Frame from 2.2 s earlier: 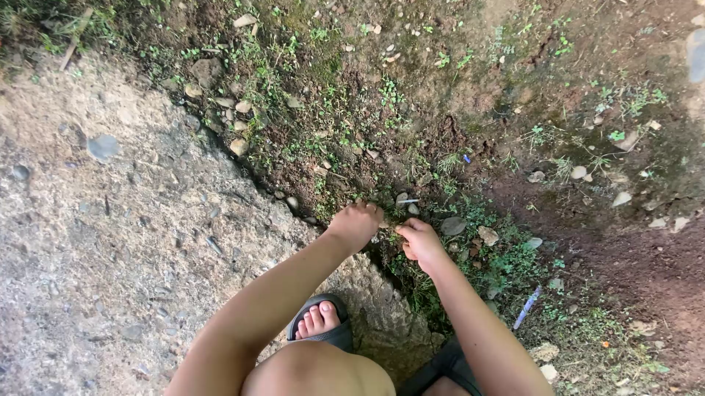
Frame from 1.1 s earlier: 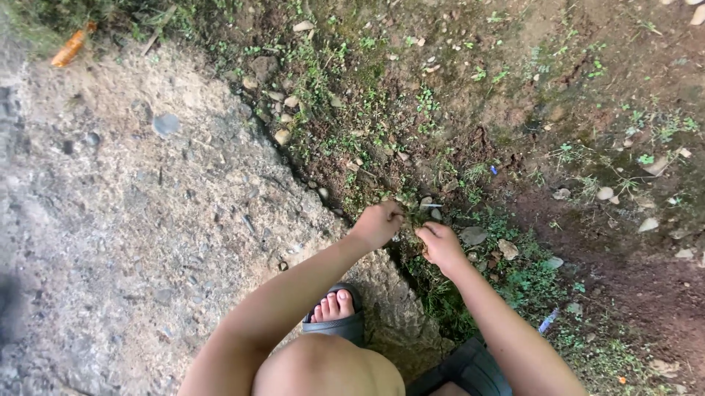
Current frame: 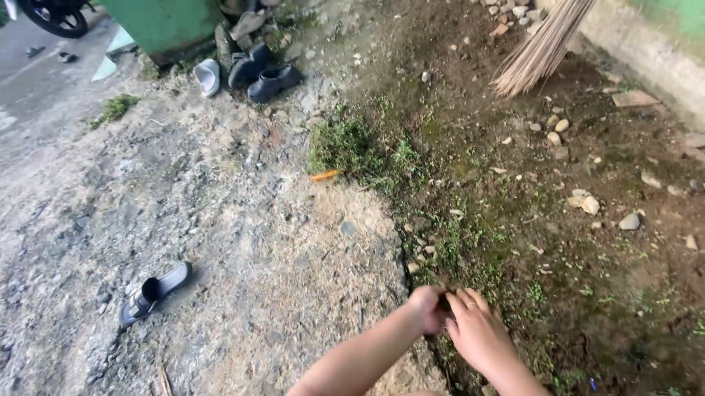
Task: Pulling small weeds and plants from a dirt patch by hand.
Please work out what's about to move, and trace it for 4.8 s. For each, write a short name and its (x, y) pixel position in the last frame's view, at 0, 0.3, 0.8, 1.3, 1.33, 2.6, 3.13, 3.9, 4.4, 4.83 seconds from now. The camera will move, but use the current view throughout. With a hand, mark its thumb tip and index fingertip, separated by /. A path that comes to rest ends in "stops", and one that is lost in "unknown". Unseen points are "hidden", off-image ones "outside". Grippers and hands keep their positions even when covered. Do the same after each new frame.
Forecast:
small tuft of weeds: (444, 303) (373, 199) hidden hidden hidden hidden hidden hidden hidden hidden
left hand: (437, 286)/(453, 289) (366, 187)/(379, 197) (444, 225)/(429, 228) (555, 291)/(547, 293) (544, 292)/(537, 294) (465, 264)/(463, 265) (459, 276)/(451, 274) (469, 274)/(462, 276) (445, 278)/(441, 273) (440, 277)/(434, 274)
right hand: (450, 319)/(451, 297) (546, 394)/(541, 381) outside outside (529, 391)/(535, 392) (566, 373)/(565, 387) (558, 344)/(569, 362) (548, 372)/(552, 383) (557, 341)/(558, 341) (558, 337)/(570, 349)

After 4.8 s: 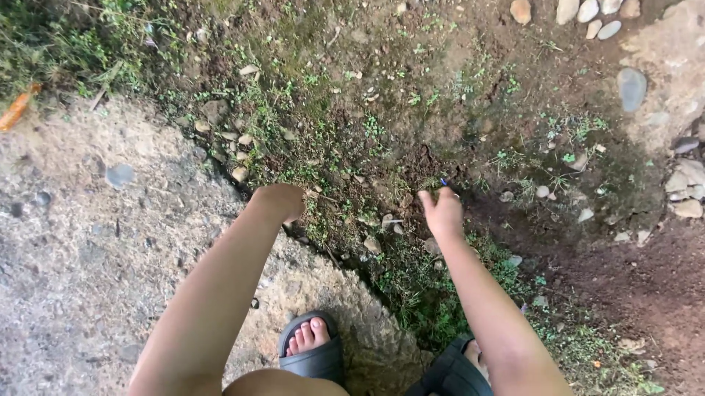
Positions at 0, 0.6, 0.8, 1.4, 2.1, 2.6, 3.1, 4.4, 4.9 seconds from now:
small blue plastic scrap: (445, 183) (445, 183) (445, 183) (445, 183) hidden hidden (427, 189) (268, 200) outside
left hand: (300, 208)/(293, 206) (296, 204)/(291, 200) (297, 206)/(293, 200) (293, 213)/(290, 206) (290, 215)/(286, 209) (289, 215)/(289, 208) (292, 222)/(288, 213) (263, 201)/(273, 195) (81, 56)/(92, 45)
right hand: (422, 195)/(434, 198) (429, 195)/(433, 206) (421, 185)/(441, 190) (430, 195)/(436, 205) (426, 187)/(430, 192) (435, 174)/(427, 197) (419, 200)/(416, 212) (358, 240)/(353, 238) (509, 247)/(511, 249)

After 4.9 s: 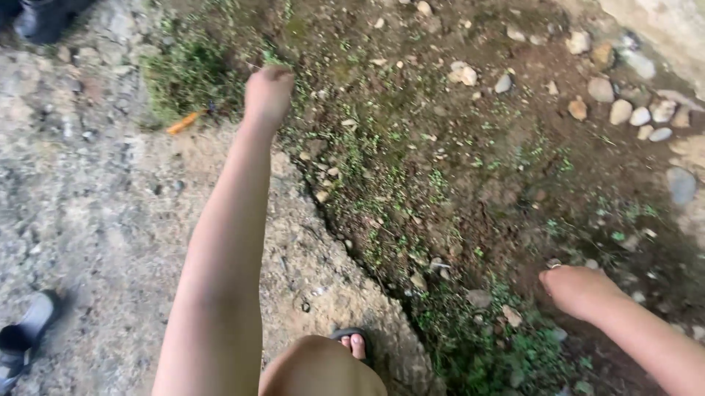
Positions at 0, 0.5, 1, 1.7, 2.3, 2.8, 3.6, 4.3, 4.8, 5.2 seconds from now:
left hand: (287, 78)/(291, 75) (400, 217)/(392, 216) (412, 199)/(409, 196) (381, 205)/(377, 199) (393, 205)/(392, 200) (387, 202)/(386, 198) (391, 203)/(391, 198) (390, 204)/(389, 199) stops
right hand: (555, 291)/(558, 295) (545, 296)/(536, 300) (532, 286)/(530, 291) (495, 262)/(498, 267) (502, 275)/(508, 281) (494, 263)/(504, 276) (530, 300)/(547, 315) (544, 304)/(546, 322) (519, 343)/(526, 352) (541, 331)/(541, 336)

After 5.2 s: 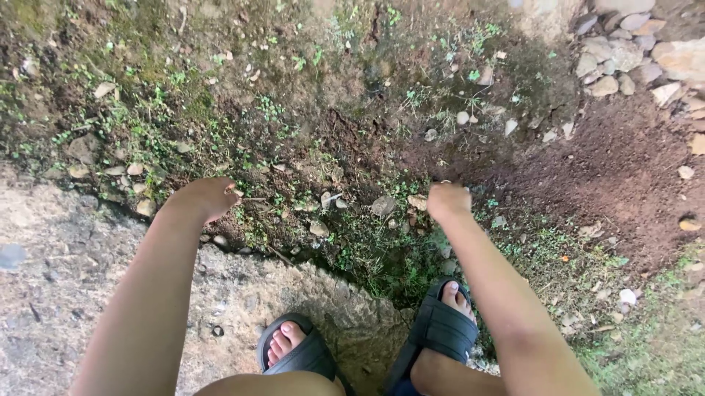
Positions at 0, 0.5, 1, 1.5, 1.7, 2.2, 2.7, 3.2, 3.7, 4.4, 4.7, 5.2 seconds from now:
tan stone: (418, 202) (421, 201) outside hidden hidden hidden hidden hidden hidden hidden hidden hidden
small beige stone: (319, 228) (319, 228) (319, 228) (319, 228) (319, 228) (319, 228) (319, 228) hidden hidden (426, 201) hidden hidden
small gray pebble: (326, 199) (326, 199) (326, 199) (326, 199) (326, 199) (326, 199) (326, 199) (326, 199) (326, 199) (326, 199) (346, 207) (385, 222)
left hand: (232, 195)/(229, 186) (274, 184)/(270, 181) (403, 190)/(386, 194) (352, 181)/(342, 184) (286, 212)/(283, 203) (317, 318)/(311, 312) (358, 290)/(350, 283) (317, 241)/(312, 212) (329, 237)/(318, 222) (321, 223)/(319, 212) (306, 195)/(299, 189) (383, 223)/(365, 209)
right hand: (438, 202)/(440, 204) (415, 209)/(430, 199) (672, 161)/(683, 157) (491, 217)/(497, 221) (414, 213)/(408, 210) (375, 219)/(369, 204) (379, 220)/(367, 204) (606, 104)/(586, 113) (383, 242)/(375, 237) (432, 207)/(431, 199) (566, 138)/(560, 128) (396, 225)/(386, 218)

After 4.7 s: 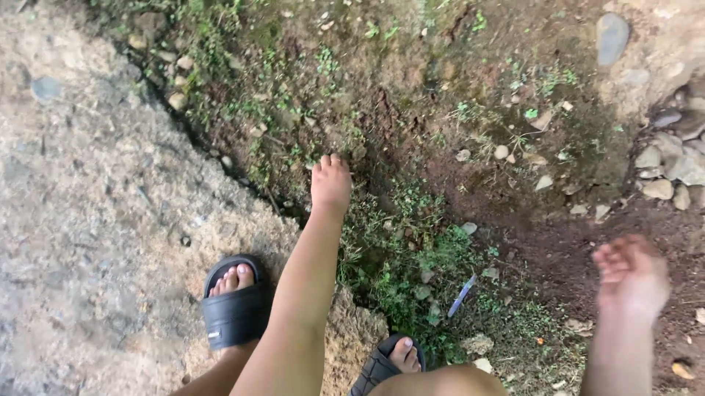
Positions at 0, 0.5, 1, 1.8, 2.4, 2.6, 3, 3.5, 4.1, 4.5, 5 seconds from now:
small gray pebble: (363, 199) (394, 236) hidden hidden hidden hidden hidden hidden hidden hidden hidden
handful of green weeds: hidden hidden (420, 287) (420, 287) (416, 290) (397, 280) (404, 313) (428, 316) outside outside outside
left hand: (338, 174)/(335, 166) (393, 236)/(382, 214) (366, 258)/(365, 244) (379, 288)/(387, 267) (385, 270)/(379, 264) (353, 255)/(350, 246) (351, 249)/(349, 248) (344, 263)/(342, 263) (362, 236)/(362, 236) (267, 247)/(264, 248) (345, 316)/(324, 279)
right hand: (634, 250)/(632, 236) (405, 245)/(399, 234) (634, 210)/(607, 209) (420, 269)/(420, 276) (384, 260)/(389, 282) (376, 273)/(385, 278) (392, 270)/(396, 281) (402, 260)/(403, 263) (420, 264)/(407, 262) (454, 273)/(447, 283) (367, 240)/(352, 226)

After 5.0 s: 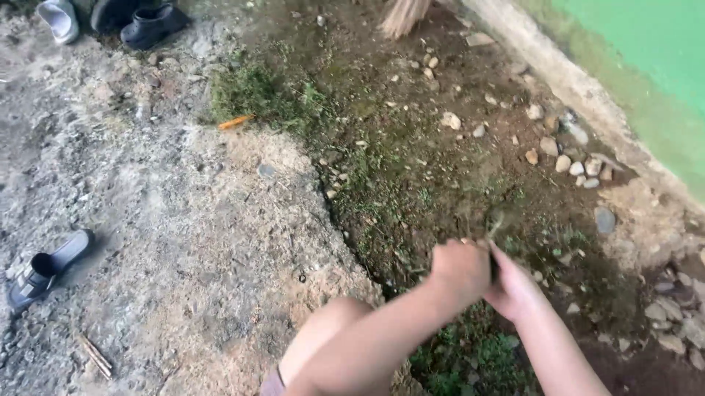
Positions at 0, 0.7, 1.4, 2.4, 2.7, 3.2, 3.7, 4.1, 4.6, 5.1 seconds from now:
handful of green weeds: (485, 244) (404, 118) hidden hidden hidden hidden hidden hidden hidden hidden
left hand: (481, 268)/(465, 255) (485, 310)/(480, 307) (515, 302)/(501, 304) (489, 259)/(474, 250) (442, 273)/(427, 265) (387, 328)/(376, 321) (424, 340)/(416, 338) (426, 330)/(424, 308) (424, 341)/(426, 308) (424, 339)/(414, 293)
right hand: (491, 241)/(472, 245) (419, 169)/(429, 169) (663, 343)/(658, 352) (451, 352)/(460, 358) (445, 364)/(452, 371) (466, 366)/(464, 379) (441, 342)/(439, 323) (468, 336)/(466, 341) (460, 320)/(464, 317) (457, 298)/(460, 295)

